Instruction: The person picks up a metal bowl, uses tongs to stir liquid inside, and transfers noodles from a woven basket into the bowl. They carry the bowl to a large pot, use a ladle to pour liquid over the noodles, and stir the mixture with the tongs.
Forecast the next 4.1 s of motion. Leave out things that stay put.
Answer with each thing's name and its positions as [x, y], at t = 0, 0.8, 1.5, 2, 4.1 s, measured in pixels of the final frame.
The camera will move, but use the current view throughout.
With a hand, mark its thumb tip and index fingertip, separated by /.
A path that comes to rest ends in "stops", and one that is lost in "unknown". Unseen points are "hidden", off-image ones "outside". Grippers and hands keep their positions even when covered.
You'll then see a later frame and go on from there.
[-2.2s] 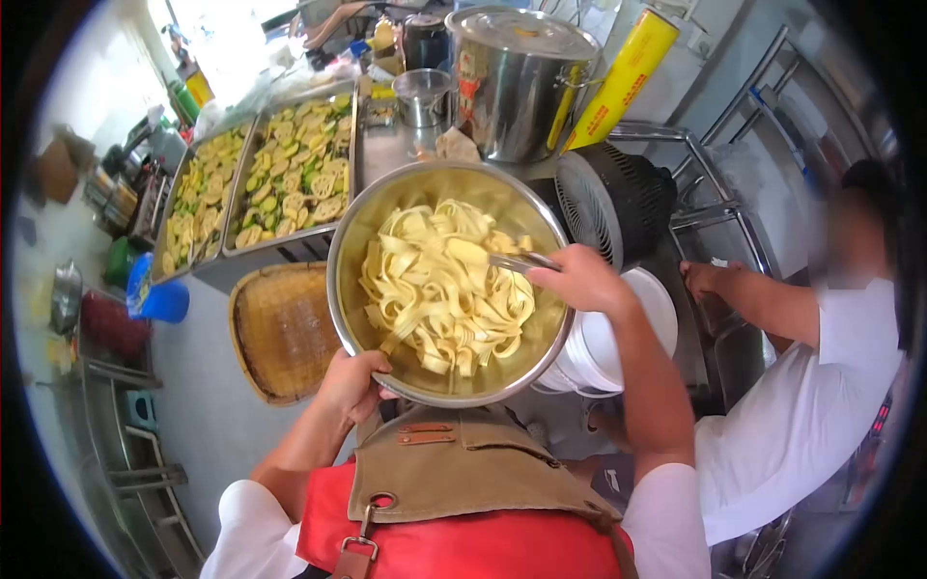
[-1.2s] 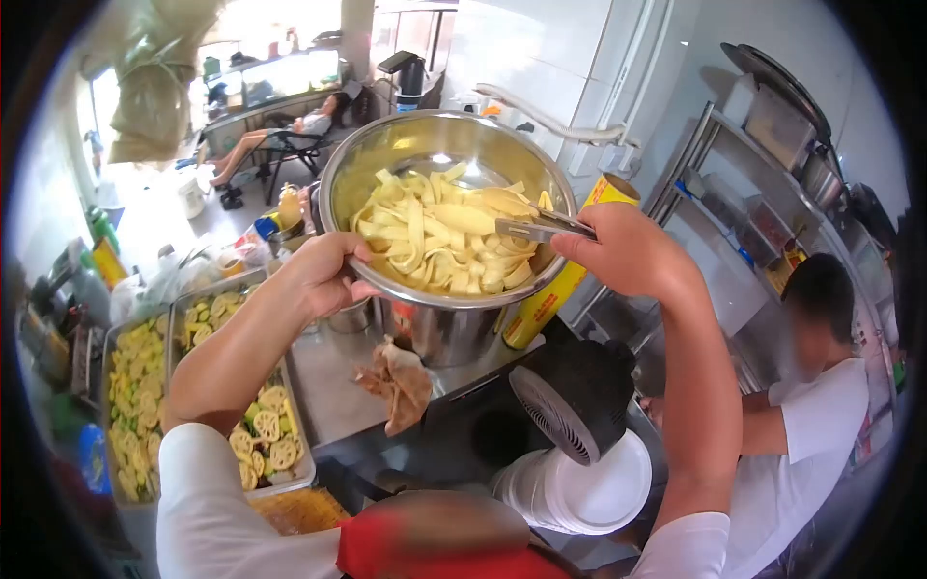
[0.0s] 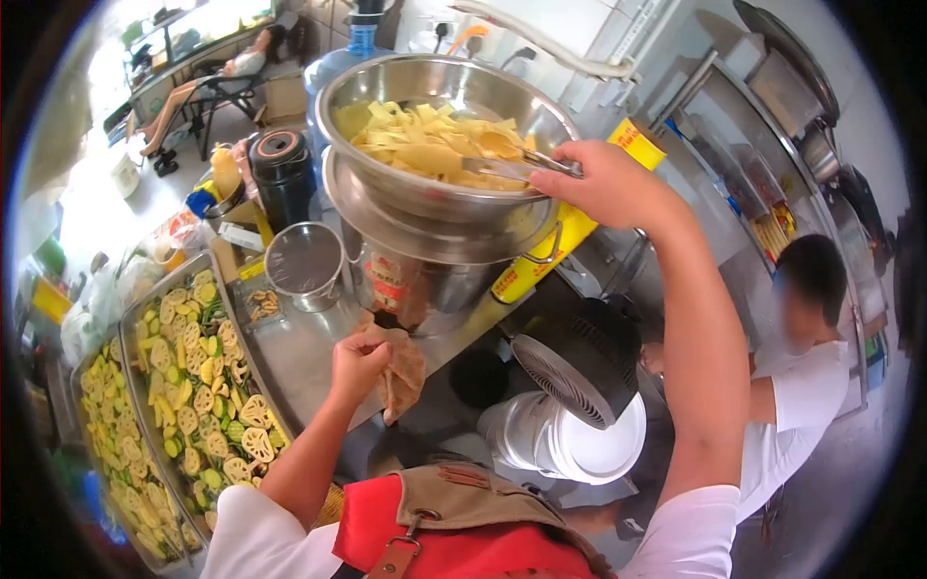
tan cleaning cloth: [397, 371] [392, 367] [436, 395] [458, 396] hidden
left hand: [385, 351]/[384, 341] [386, 381]/[382, 367] [412, 359]/[413, 364] [593, 196]/[577, 175] unknown
right hand: [541, 180]/[559, 172] [577, 310]/[566, 283] [442, 358]/[433, 366] [477, 373]/[479, 364] unknown

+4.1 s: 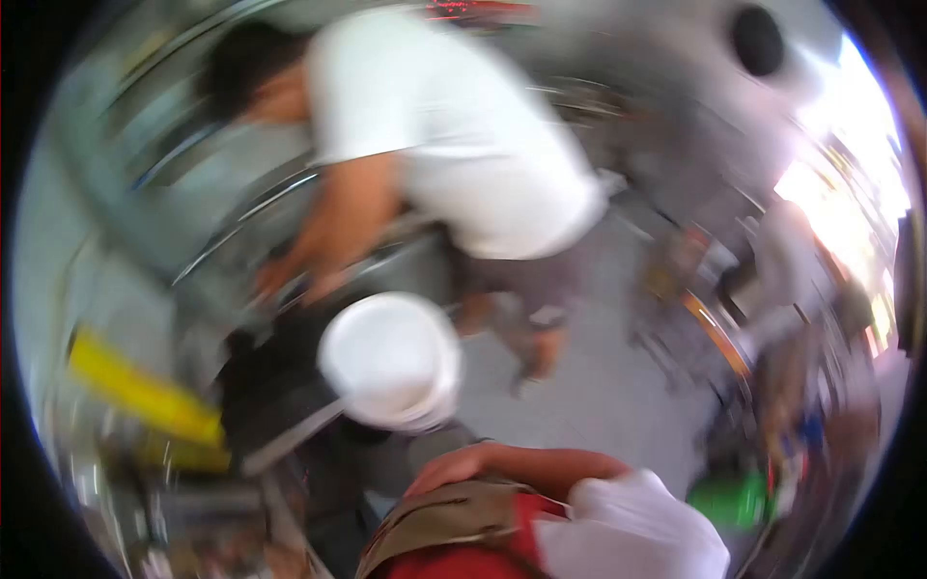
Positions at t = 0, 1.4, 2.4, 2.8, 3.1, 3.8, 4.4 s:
metal bowl of noodles: hidden outside [474, 448] [539, 326] [576, 233] [523, 138] [535, 114]
metal tongs with yellow tips: hidden outside [526, 475] [553, 363] [579, 272] [542, 165] [552, 129]

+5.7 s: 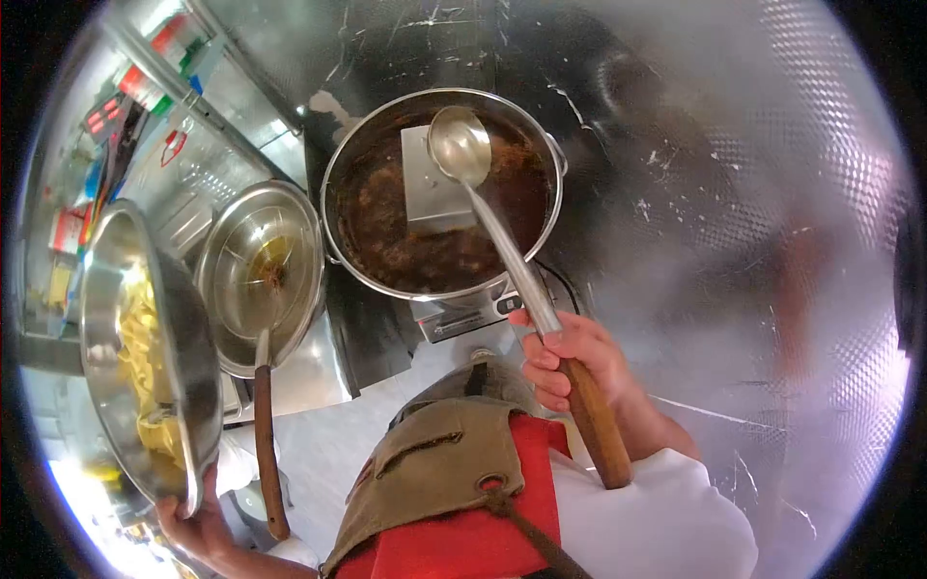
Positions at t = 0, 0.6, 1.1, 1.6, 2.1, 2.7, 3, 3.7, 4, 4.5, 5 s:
metal bowl of noodles: [149, 359] [207, 315] [219, 326] [228, 333] [239, 331] [253, 335] [277, 338] [263, 361] [260, 368] [259, 369] [272, 354]
metal tongs with yellow tips: hidden [221, 352] [240, 360] [249, 362] [269, 360] [287, 359] [317, 364] [311, 381] [301, 384] [300, 385] [319, 376]
metal ladle with wooden handle: [521, 282] [542, 318] [544, 308] [545, 302] [546, 302] [547, 305] [558, 290] [437, 332] [419, 330] [434, 322] [455, 323]
left hand: [167, 494]/[161, 463] [187, 454]/[185, 417] [204, 457]/[199, 417] [210, 459]/[206, 422] [218, 456]/[217, 421] [230, 456]/[228, 414] [250, 452]/[253, 418] [260, 439]/[264, 404] stops
right hand: [554, 338]/[520, 318] [555, 351]/[540, 343] [554, 336]/[542, 334] [550, 329]/[538, 326] [552, 331]/[538, 325] [548, 342]/[542, 343] [562, 350]/[551, 340] [436, 516]/[425, 440] [471, 496]/[443, 436] [518, 475]/[481, 418] [500, 478]/[474, 415]

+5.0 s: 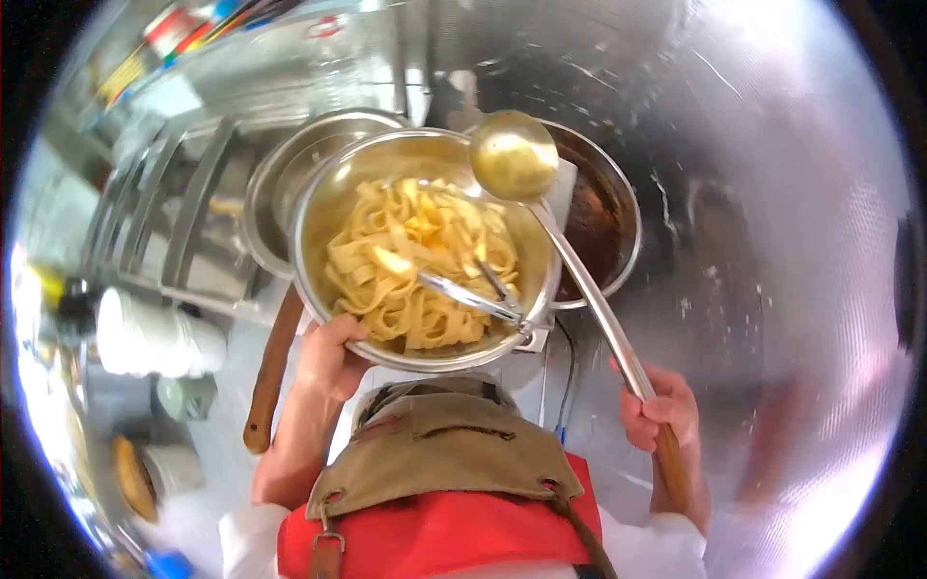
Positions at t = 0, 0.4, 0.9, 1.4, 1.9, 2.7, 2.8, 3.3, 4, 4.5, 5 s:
metal bowl of noodles: [426, 250] [443, 249] [442, 251] [438, 250] [431, 250] [419, 250] [415, 251] [403, 252] [394, 252] [371, 293] [475, 394]
metal tongs with yellow tips: [466, 292] [471, 288] [468, 289] [467, 289] [465, 288] [461, 288] [459, 290] [447, 281] [442, 283] [424, 316] [517, 379]
metal ladle with wooden handle: [597, 304] [634, 314] [618, 328] [615, 336] [613, 336] [610, 308] [586, 312] [549, 314] [577, 286] [601, 220] [578, 255]
right hand: [649, 406]/[619, 366] [650, 357]/[631, 330] [633, 363]/[613, 340] [631, 367]/[614, 346] [630, 365]/[613, 347] [656, 418]/[633, 375] [638, 433]/[617, 383] [612, 444]/[614, 385] [639, 430]/[637, 373] [697, 367]/[670, 328] [600, 232]/[581, 236]

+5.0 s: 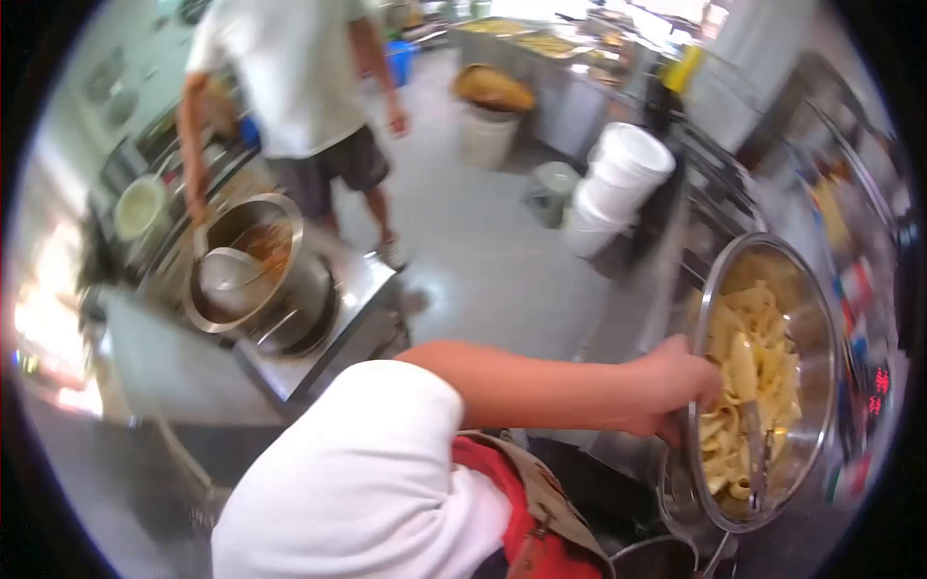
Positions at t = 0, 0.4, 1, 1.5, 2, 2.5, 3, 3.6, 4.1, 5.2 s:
metal bowl of noodles: [762, 381] [705, 219] [664, 158] [647, 165] [653, 157] [648, 153] [636, 170] [661, 173] [667, 190] [684, 211]
metal tongs with yellow tips: [753, 427] [721, 267] [678, 186] [665, 189] [667, 179] [685, 172] [646, 185] [669, 187] [708, 206] [688, 215]
metal ladle with wooden handle: [717, 553] [715, 521] [709, 482] [771, 319] hidden hidden hidden hidden hidden hidden
left hand: [716, 383]/[724, 357] [697, 300]/[675, 268] [609, 153]/[619, 163] [604, 169]/[608, 176] [646, 164]/[629, 163] [634, 173]/[620, 170] [600, 179]/[595, 180] [627, 173]/[624, 173] [628, 179]/[630, 185] [651, 202]/[649, 208]
right hand: outside/[706, 569] [693, 514]/[689, 505] [692, 519]/[686, 521] [769, 265]/[772, 273] [684, 191]/[683, 192] [715, 184]/[708, 182] [667, 192]/[668, 187] [693, 196]/[694, 201] [716, 207]/[722, 218] [701, 220]/[701, 227]

